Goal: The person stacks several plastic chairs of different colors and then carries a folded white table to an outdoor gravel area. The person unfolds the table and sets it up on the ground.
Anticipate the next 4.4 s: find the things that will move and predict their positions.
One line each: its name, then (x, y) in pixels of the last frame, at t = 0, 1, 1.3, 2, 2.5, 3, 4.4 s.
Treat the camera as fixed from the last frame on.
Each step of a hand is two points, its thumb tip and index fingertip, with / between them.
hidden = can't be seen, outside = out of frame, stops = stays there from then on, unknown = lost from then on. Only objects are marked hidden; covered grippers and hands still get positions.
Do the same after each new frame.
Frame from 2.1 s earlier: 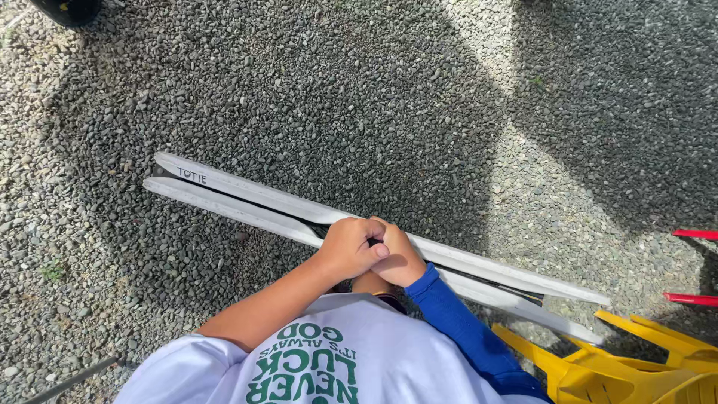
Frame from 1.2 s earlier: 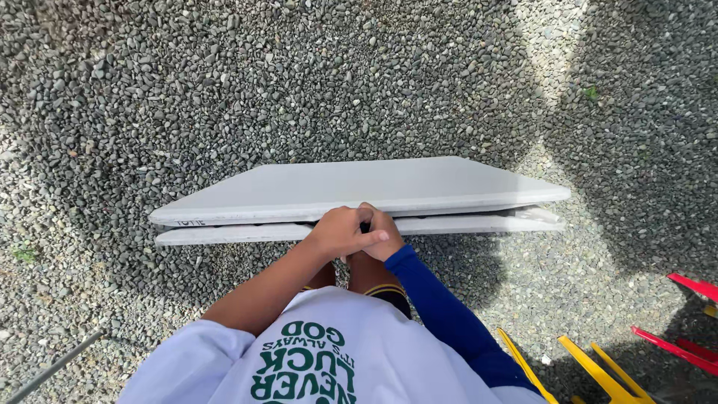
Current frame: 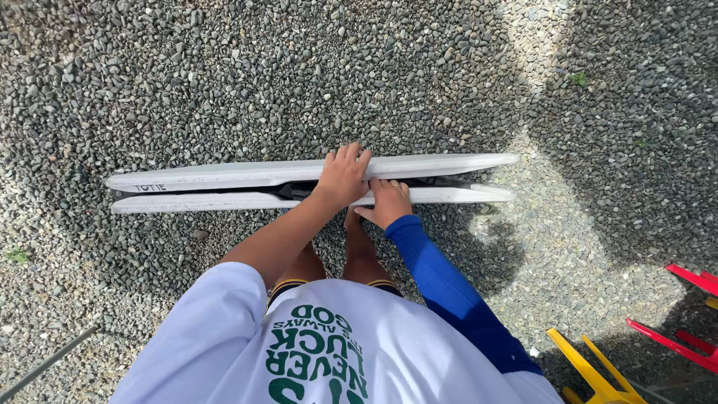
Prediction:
white folding table: (314, 184) (319, 190) (322, 183) (378, 194) (363, 190) (337, 200) (309, 188)
left hand: (362, 184)/(365, 156) (334, 185)/(341, 169) (351, 194)/(382, 191) (355, 204)/(367, 194) (366, 194)/(354, 193) (330, 152)/(335, 152) (36, 211)/(7, 172)
right hand: (358, 212)/(372, 188) (353, 225)/(363, 209) (340, 225)/(355, 190) (325, 206)/(329, 204) (291, 232)/(290, 216) (317, 266)/(321, 244) (546, 103)/(534, 67)

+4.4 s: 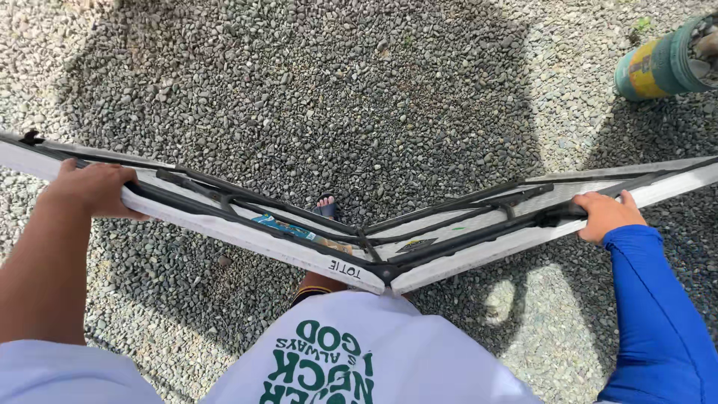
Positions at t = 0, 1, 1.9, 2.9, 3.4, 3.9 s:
white folding table: (376, 256) (379, 200) (366, 210) (365, 209) (366, 218) (366, 215)
left hand: (143, 222)/(129, 182) (170, 222)/(162, 183) (168, 259)/(157, 223) (317, 234)/(308, 211) (355, 253)/(344, 248) (359, 247)/(342, 238)
right hand: (583, 231)/(576, 200) (579, 201)/(570, 174) (529, 273)/(534, 245) (432, 237)/(436, 215) (389, 248)/(409, 252) (404, 210)/(419, 207)

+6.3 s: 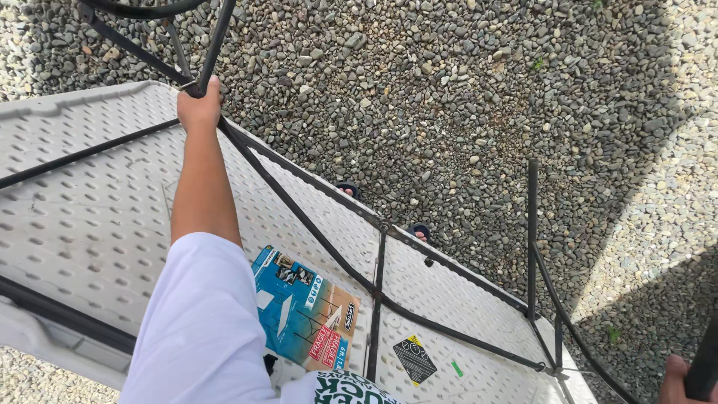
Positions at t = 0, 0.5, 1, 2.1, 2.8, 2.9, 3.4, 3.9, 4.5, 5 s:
white folding table: (377, 309) (371, 322) (351, 309) (358, 312) (405, 320) (408, 317) (442, 355) outside outside outside
left hand: (221, 81)/(193, 96) (334, 238)/(313, 237) (330, 239)/(322, 243) (328, 264)/(315, 269) (242, 299)/(261, 268) (240, 302)/(260, 265) (244, 287)/(239, 242) (330, 250)/(310, 160) (512, 211)/(547, 155) (600, 107)/(637, 23)

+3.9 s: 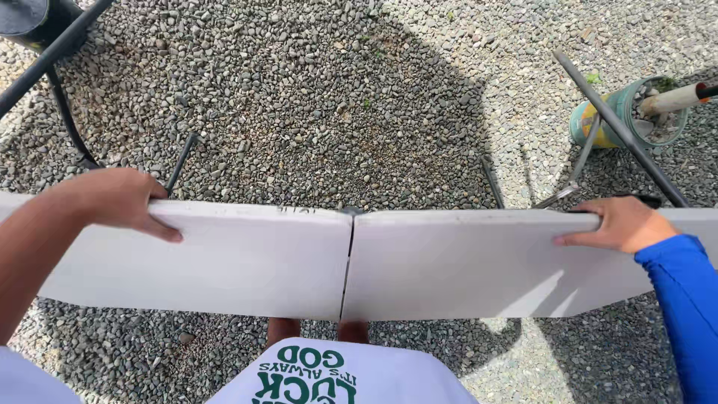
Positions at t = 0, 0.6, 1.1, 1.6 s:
white folding table: (348, 264) (365, 78) outside outside
left hand: (177, 238)/(163, 209) (329, 192)/(318, 155) (329, 121)/(316, 81) (143, 252)/(147, 253)
right hand: (557, 243)/(576, 214) (366, 192)/(392, 163) (369, 121)/(395, 89) (320, 142)/(326, 150)

